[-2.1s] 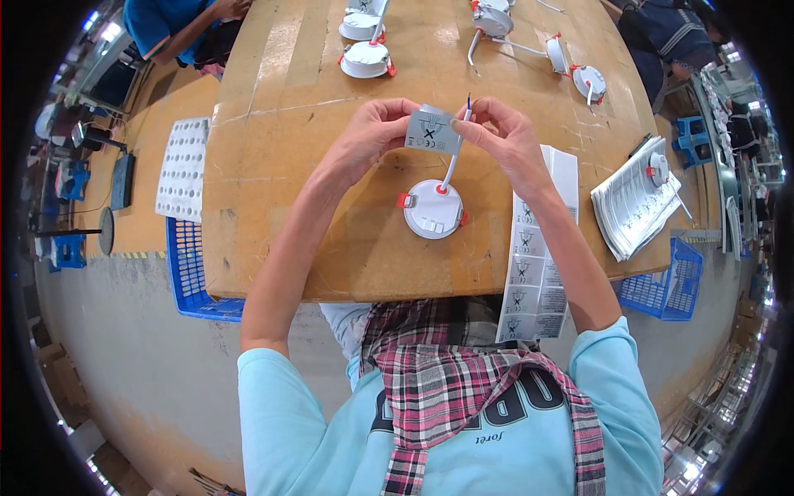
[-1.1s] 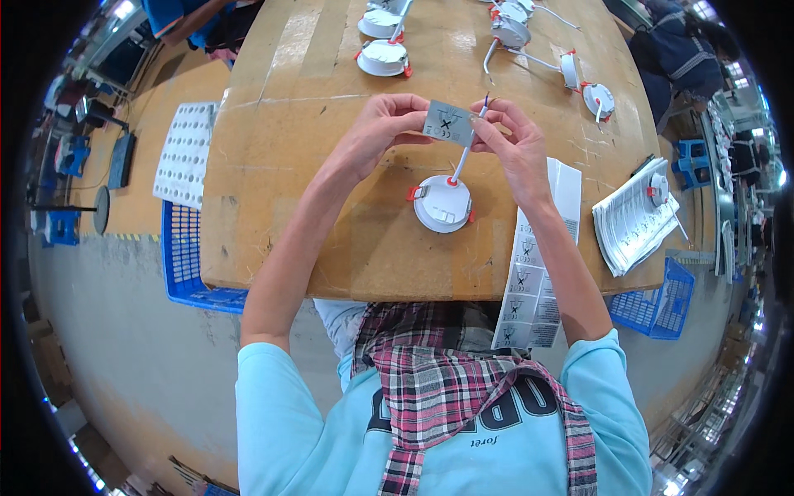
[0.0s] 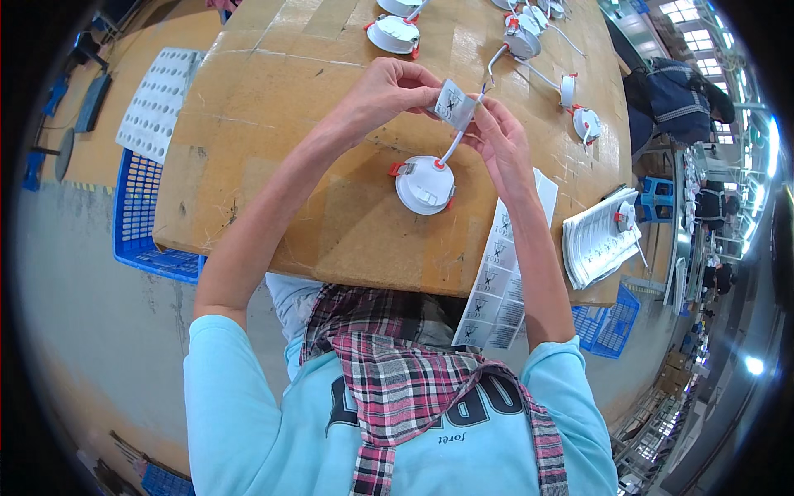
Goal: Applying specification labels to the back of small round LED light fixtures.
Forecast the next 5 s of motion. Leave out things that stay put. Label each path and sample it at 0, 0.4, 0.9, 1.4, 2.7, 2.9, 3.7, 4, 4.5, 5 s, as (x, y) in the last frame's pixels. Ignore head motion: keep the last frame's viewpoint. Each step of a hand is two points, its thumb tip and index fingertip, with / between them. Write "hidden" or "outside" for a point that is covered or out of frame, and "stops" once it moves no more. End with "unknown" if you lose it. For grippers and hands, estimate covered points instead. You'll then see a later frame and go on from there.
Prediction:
round white LED fixture with red clips: (424, 185) (424, 185) (424, 185) (424, 185) (424, 185) (424, 185) (424, 185) (410, 195) (411, 182) (336, 75)
silver specification label: (454, 105) (444, 99) (440, 101) (438, 101) (438, 104) (438, 106) (433, 111) (417, 119) (421, 104) (328, 11)
left hand: (443, 94)/(443, 98) (437, 88)/(438, 93) (433, 90)/(434, 89) (427, 89)/(432, 89) (440, 97)/(435, 103) (441, 100)/(435, 105) (438, 106)/(432, 111) (420, 109)/(414, 115) (427, 161)/(429, 130) (379, 124)/(388, 91)
right hand: (479, 109)/(467, 100) (492, 93)/(506, 87) (456, 98)/(448, 105) (455, 103)/(454, 107) (468, 100)/(464, 109) (467, 101)/(464, 112) (462, 113)/(459, 125) (459, 114)/(451, 129) (472, 108)/(462, 125) (548, 102)/(570, 92)

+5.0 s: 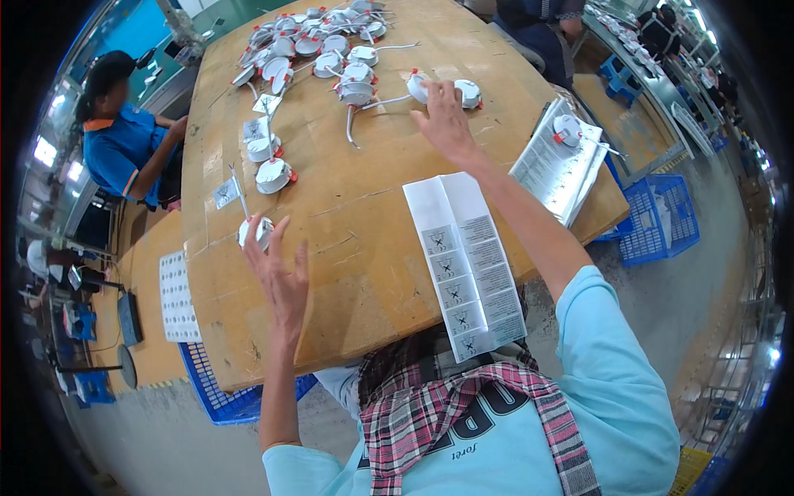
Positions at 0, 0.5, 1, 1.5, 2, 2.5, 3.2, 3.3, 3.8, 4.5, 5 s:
round white LED fixture with red clips: (419, 88) (406, 122) (364, 252) (366, 256) (368, 248) (364, 246) (353, 250) stops
long white backing sheet of labels: (464, 264) (464, 264) (464, 264) (464, 264) (464, 264) (464, 264) (464, 264) (464, 264) (466, 264) (462, 241) (462, 243)
silver specification label: (457, 236) (457, 236) (457, 236) (457, 236) (457, 236) (457, 236) (457, 236) (457, 236) (449, 238) (437, 216) (439, 220)
left hand: (300, 244)/(285, 222) (357, 226)/(342, 200) (383, 246)/(359, 204) (393, 255)/(351, 215) (390, 248)/(349, 212) (390, 248)/(350, 213) (380, 250)/(374, 232) (407, 251)/(403, 230) (413, 218)/(393, 205) (411, 197)/(421, 210) (415, 202)/(426, 214)
right hand: (416, 113)/(422, 88) (421, 113)/(415, 102) (382, 175)/(373, 176) (372, 159)/(359, 170) (366, 159)/(357, 172) (406, 143)/(393, 150) (441, 150)/(431, 151) (441, 155)/(432, 156) (442, 182)/(436, 178) (434, 211)/(434, 199) (433, 214)/(440, 206)

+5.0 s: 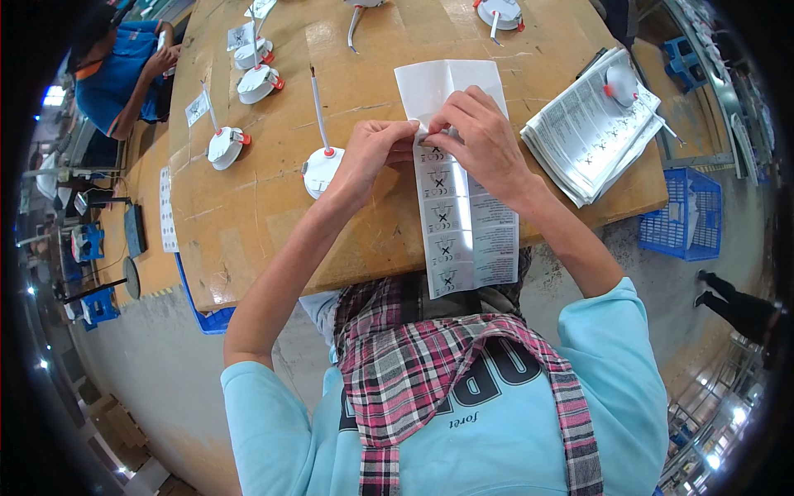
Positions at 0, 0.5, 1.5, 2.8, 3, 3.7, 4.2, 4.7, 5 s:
round white LED fixture with red clips: (328, 172) (328, 172) (328, 172) (328, 172) (340, 174) (341, 196) (343, 166) (332, 174) (332, 174)
long white backing sheet of labels: (463, 182) (463, 176) (475, 172) (444, 196) stops
silver specification label: (442, 149) (442, 143) (546, 105) (415, 120) (388, 125) (362, 147) (364, 246) (350, 163) (340, 154)
left hand: (413, 123)/(427, 138) (418, 118)/(432, 133) (418, 106)/(406, 123) (332, 159)/(293, 132) (345, 181)/(307, 152) (359, 202)/(311, 145) (352, 162)/(332, 140) (249, 181)/(304, 141) (306, 166)/(313, 154)
right hand: (434, 141)/(443, 132) (435, 138)/(443, 127) (563, 87)/(569, 78) (436, 120)/(443, 115) (408, 124)/(418, 119) (350, 145)/(359, 140) (373, 251)/(374, 231) (360, 160)/(372, 148) (357, 149)/(368, 137)

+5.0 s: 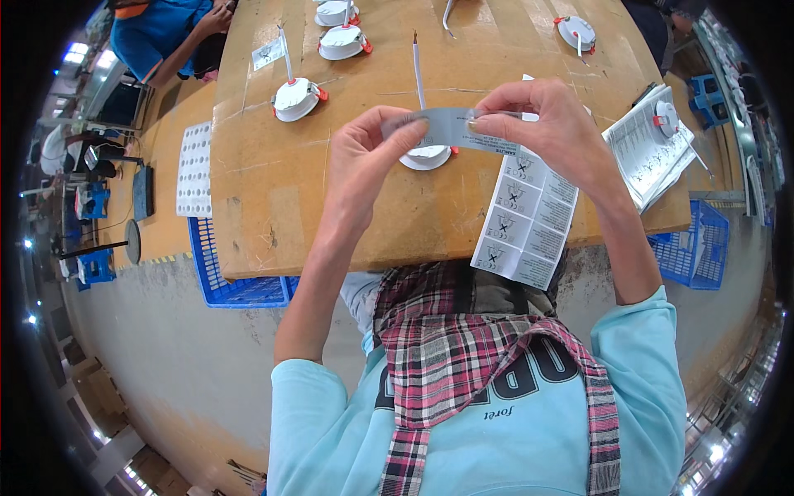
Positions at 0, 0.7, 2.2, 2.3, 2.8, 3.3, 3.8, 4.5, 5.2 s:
round white LED fixture with red clips: (424, 149) (424, 149) (424, 149) (424, 149) (413, 155) (417, 154) (435, 155) (442, 156) (433, 168)
silver specification label: (449, 126) (433, 87) (421, 79) (421, 79) (425, 90) (423, 88) (445, 90) (446, 90) (449, 102)
left hand: (422, 128)/(420, 120) (399, 85)/(404, 82) (389, 75)/(400, 72) (391, 74)/(401, 71) (406, 86)/(401, 83) (432, 157)/(395, 122) (454, 172)/(426, 133) (465, 170)/(430, 136) (401, 99)/(394, 85)
right hand: (483, 124)/(483, 117) (460, 75)/(458, 59) (451, 68)/(459, 54) (449, 66)/(458, 49) (422, 73)/(441, 81) (433, 75)/(442, 65) (438, 80)/(455, 92) (448, 105)/(453, 93) (456, 87)/(468, 89)

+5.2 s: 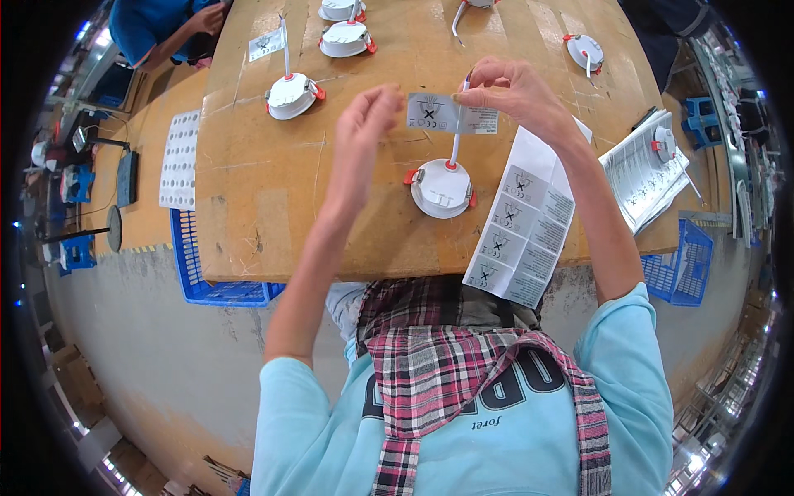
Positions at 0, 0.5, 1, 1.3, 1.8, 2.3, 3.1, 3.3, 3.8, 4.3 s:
silver specification label: (453, 114) (442, 130) (445, 121) (443, 118) (443, 108) (443, 105) (444, 103) (445, 103) (440, 110) (446, 112)
left hand: (404, 107)/(397, 90) (466, 111)/(488, 95) (454, 103)/(463, 93) (438, 97)/(441, 96) (429, 88)/(432, 89) (422, 85)/(427, 86) (423, 83)/(429, 86) (423, 83)/(429, 86) (420, 90)/(425, 92) (402, 81)/(419, 92)

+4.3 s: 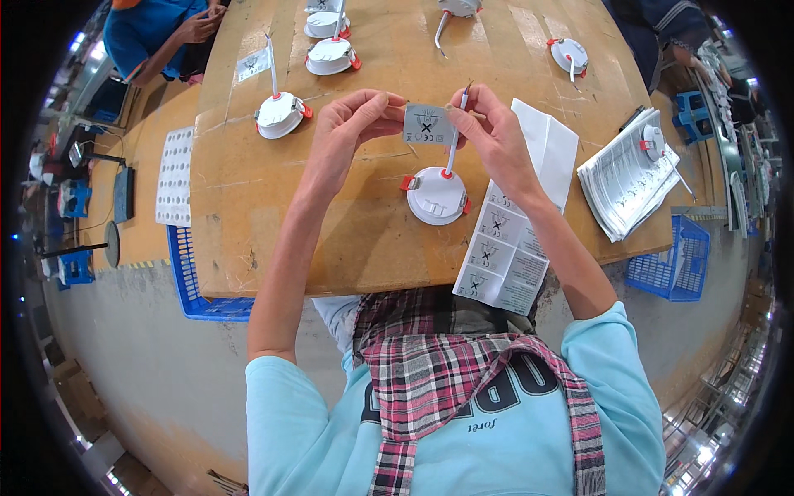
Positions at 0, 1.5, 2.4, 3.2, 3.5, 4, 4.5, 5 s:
round white LED fixture with red clips: (437, 195) (437, 195) (442, 178) (462, 178) (453, 187) (446, 187) (437, 200) (441, 194)
silver specification label: (429, 125) (443, 137) (457, 132) (455, 129) (437, 148) (419, 159) (408, 143) (428, 136)
left hand: (384, 96)/(402, 106) (434, 135)/(435, 139) (426, 111)/(426, 115) (409, 114)/(424, 100) (391, 145)/(412, 117) (451, 199)/(423, 158) (438, 182)/(429, 149) (398, 164)/(397, 120)
right hand: (452, 110)/(452, 114) (439, 143)/(462, 153) (492, 153)/(492, 167) (493, 156)/(486, 168) (479, 164)/(471, 167) (465, 178)/(457, 161) (478, 135)/(471, 109) (460, 132)/(459, 115)

